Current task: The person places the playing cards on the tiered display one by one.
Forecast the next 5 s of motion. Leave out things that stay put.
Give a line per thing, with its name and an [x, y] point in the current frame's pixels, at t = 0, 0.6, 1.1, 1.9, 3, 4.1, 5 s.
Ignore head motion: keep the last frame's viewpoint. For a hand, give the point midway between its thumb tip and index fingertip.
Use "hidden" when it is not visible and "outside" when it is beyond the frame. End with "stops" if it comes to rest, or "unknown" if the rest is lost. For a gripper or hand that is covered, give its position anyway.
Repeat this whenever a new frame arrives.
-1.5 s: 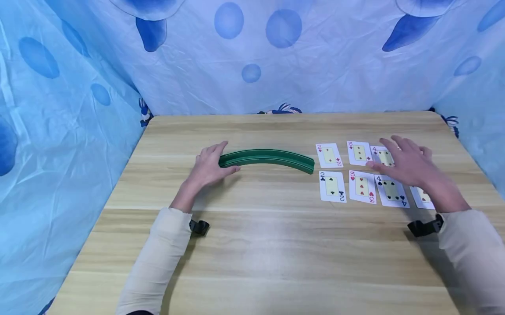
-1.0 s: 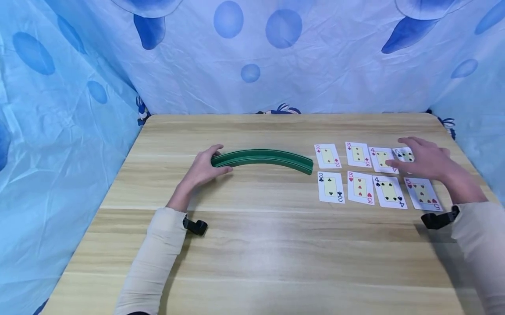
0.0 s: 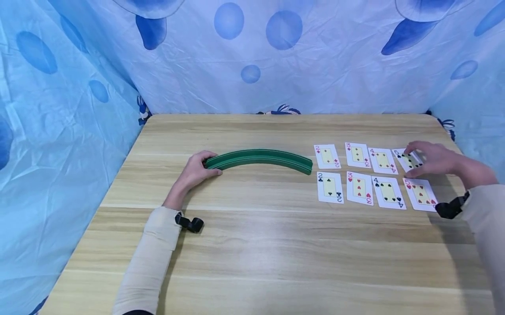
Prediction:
five of spades playing card: [409, 159] [409, 159] [409, 160] hidden [427, 158] [398, 141] [346, 133]

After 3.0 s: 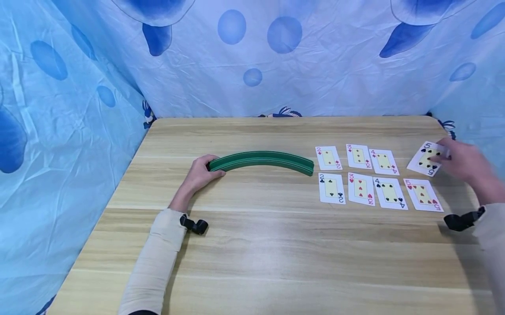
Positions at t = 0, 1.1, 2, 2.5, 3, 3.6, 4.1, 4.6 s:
five of spades playing card: [428, 158] [398, 141] [346, 134] [319, 135] [298, 135] [272, 136] [252, 139] [235, 143]
right hand: [438, 153] [406, 137] [351, 129] [322, 130] [300, 127] [274, 130] [252, 131] [234, 135]

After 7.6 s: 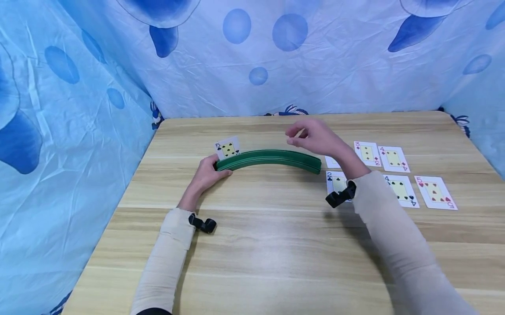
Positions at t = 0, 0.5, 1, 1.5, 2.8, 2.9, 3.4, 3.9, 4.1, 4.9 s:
five of hearts playing card: [436, 192] [436, 192] [436, 192] [436, 192] [436, 192] [436, 192] [436, 193] [436, 193] [436, 193] [446, 192]
right hand: [284, 138] [318, 144] [352, 151] [379, 158] [430, 188] [430, 190] [431, 197] [430, 196] [430, 197] [443, 189]

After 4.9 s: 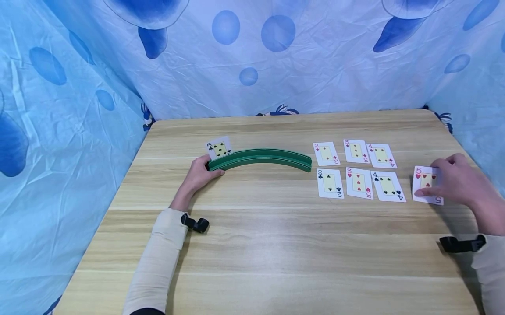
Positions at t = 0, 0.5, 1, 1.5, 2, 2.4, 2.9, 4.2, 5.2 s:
five of hearts playing card: [428, 185] [430, 182] [425, 174] [399, 151] [367, 145] [338, 139] [305, 142] [245, 150] [224, 155]
right hand: [428, 183] [439, 177] [438, 168] [409, 147] [373, 140] [342, 132] [308, 134] [243, 142] [221, 147]

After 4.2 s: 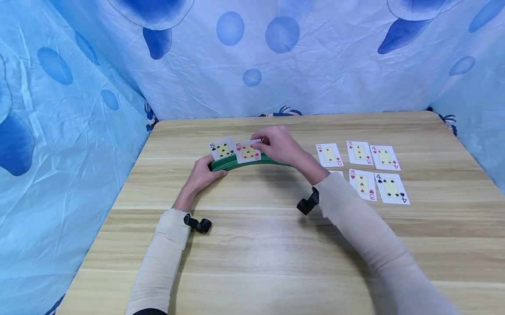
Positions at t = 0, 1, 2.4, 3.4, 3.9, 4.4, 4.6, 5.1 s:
five of hearts playing card: [249, 151] [228, 156] stops
right hand: [246, 143] [225, 148] [244, 137] [290, 143] [321, 142] [343, 143] [350, 143] [368, 146]

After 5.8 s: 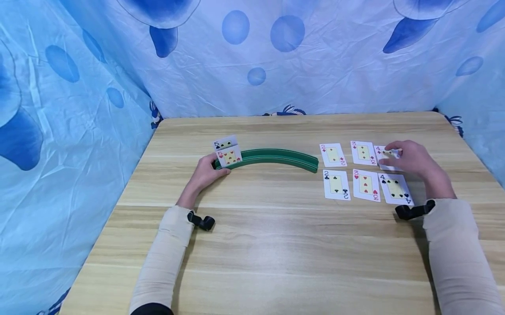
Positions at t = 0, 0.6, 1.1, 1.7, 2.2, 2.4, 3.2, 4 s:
four of diamonds playing card: [388, 157] [388, 156] [388, 157] [388, 156] [388, 157] [390, 155] [396, 155] [400, 156]
right hand: [382, 155] [383, 160] [383, 160] [383, 161] [383, 160] [383, 153] [392, 152] [406, 149]

